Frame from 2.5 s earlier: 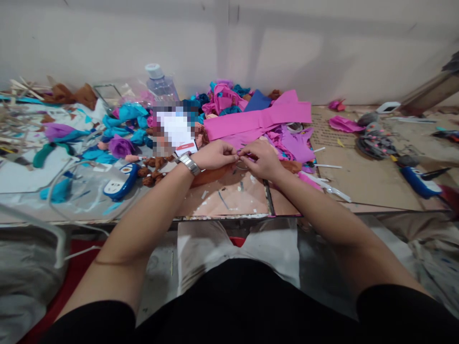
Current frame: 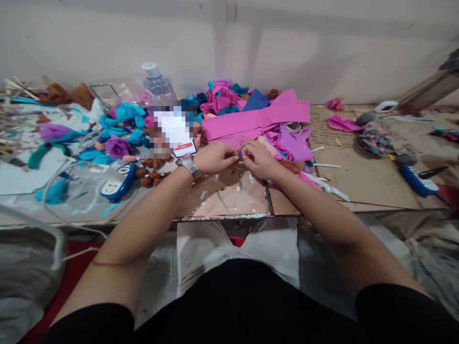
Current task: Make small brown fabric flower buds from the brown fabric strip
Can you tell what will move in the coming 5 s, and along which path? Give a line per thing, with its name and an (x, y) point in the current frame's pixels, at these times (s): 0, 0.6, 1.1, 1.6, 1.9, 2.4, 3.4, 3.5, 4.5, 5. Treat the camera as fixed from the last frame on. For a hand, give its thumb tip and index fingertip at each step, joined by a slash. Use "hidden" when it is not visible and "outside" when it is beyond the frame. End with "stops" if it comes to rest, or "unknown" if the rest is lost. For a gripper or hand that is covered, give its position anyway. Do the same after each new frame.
brown fabric strip: (231, 168) (228, 171) (224, 172) (221, 171) (224, 170) (238, 158) (235, 151) (235, 151) (225, 170) (224, 167)
left hand: (239, 159)/(234, 167) (238, 163)/(233, 170) (239, 165)/(235, 171) (237, 165)/(239, 168) (237, 164)/(237, 165) (233, 157)/(231, 160) (219, 144)/(221, 147) (220, 145)/(222, 148) (242, 161)/(239, 168) (243, 157)/(238, 166)
right hand: (242, 158)/(243, 160) (241, 162)/(241, 162) (240, 160)/(236, 159) (240, 159)/(236, 159) (243, 157)/(238, 156) (244, 154)/(242, 156) (251, 146)/(250, 149) (250, 147)/(249, 150) (239, 157)/(236, 155) (239, 158)/(236, 157)

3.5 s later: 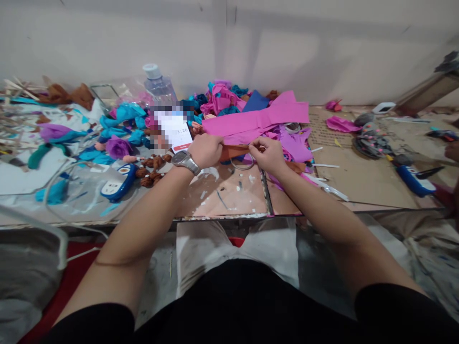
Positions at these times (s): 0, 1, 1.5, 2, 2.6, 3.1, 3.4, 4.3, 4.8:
brown fabric strip: (235, 151) (225, 170) (224, 167) (225, 168) (236, 156) (239, 153) (240, 154) (229, 170) (225, 174)
left hand: (220, 145)/(222, 148) (242, 161)/(239, 168) (243, 157)/(238, 166) (241, 157)/(235, 166) (237, 157)/(234, 161) (239, 154)/(238, 156) (240, 155)/(239, 157) (239, 164)/(231, 166) (239, 169)/(234, 173)
right hand: (250, 147)/(249, 150) (239, 157)/(236, 155) (239, 158)/(236, 157) (238, 158)/(237, 158) (240, 157)/(239, 158) (241, 153)/(243, 154) (244, 155)/(243, 156) (244, 155)/(245, 157) (236, 159)/(235, 158)

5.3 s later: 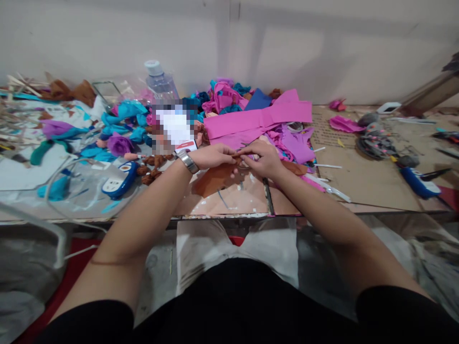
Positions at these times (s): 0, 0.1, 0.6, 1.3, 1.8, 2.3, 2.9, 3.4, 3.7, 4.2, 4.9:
brown fabric strip: (225, 170) (225, 172) (224, 171) (225, 169) (224, 166) (226, 167) (237, 157) (238, 155) (239, 155) (239, 155) (263, 157)
left hand: (240, 164)/(241, 169) (241, 164)/(240, 169) (242, 160)/(240, 171) (243, 157)/(238, 165) (243, 153)/(236, 164) (244, 155)/(235, 164) (240, 154)/(238, 157) (240, 155)/(239, 157) (241, 155)/(240, 157) (238, 157)/(238, 159) (236, 154)/(236, 156)
right hand: (240, 156)/(236, 155) (240, 156)/(236, 154) (240, 156)/(237, 155) (241, 157)/(238, 155) (240, 156)/(239, 154) (240, 156)/(238, 154) (242, 155)/(240, 155) (243, 155)/(242, 156) (244, 156)/(244, 156) (244, 157)/(244, 158) outside

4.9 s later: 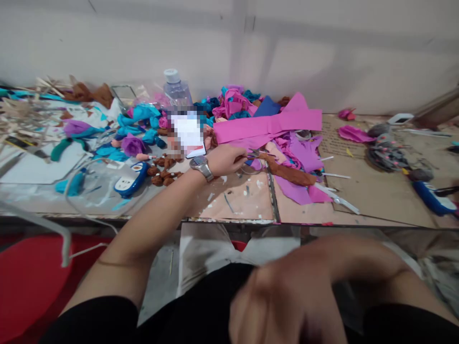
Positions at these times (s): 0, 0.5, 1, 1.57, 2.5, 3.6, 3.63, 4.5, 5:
brown fabric strip: (271, 163) (273, 164) (274, 165) (245, 160) (244, 162) (236, 171) (236, 171) (241, 160) (244, 155)
left hand: (245, 160)/(244, 162) (246, 162)/(244, 164) (246, 161)/(243, 164) (246, 159)/(244, 163) (248, 162)/(244, 165) (250, 165)/(245, 170) (249, 164)/(246, 168) (246, 154)/(245, 148) (248, 153)/(248, 150)

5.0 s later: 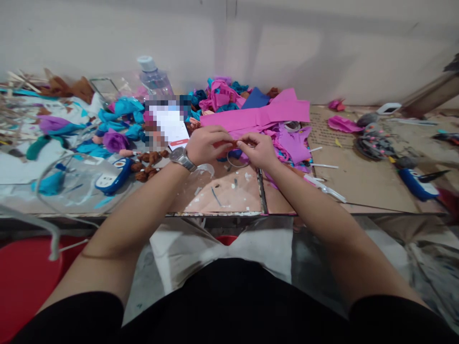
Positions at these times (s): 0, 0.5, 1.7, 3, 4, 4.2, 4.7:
brown fabric strip: (229, 147) (228, 144) (232, 129) (228, 152) (223, 157) (223, 158) (218, 162)
left hand: (232, 145)/(233, 142) (228, 141)/(229, 136) (216, 123)/(213, 127) (232, 143)/(224, 151) (234, 147)/(228, 155) (236, 145)/(230, 154) (234, 145)/(231, 159)
right hand: (236, 142)/(236, 145) (239, 138)/(239, 141) (255, 122)/(255, 130) (234, 144)/(235, 146) (232, 146)/(233, 147) stops

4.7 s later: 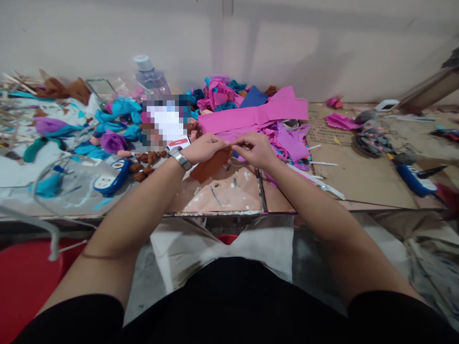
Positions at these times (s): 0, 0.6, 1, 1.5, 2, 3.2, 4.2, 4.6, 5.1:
brown fabric strip: (217, 161) (227, 145) (227, 149) (227, 151) (223, 155) (215, 163) (216, 162) (227, 152) (228, 151)
left hand: (233, 144)/(230, 159) (233, 145)/(230, 142) (232, 142)/(229, 144) (235, 144)/(231, 148) (235, 143)/(229, 153) (237, 148)/(234, 159) (235, 145)/(227, 153) stops

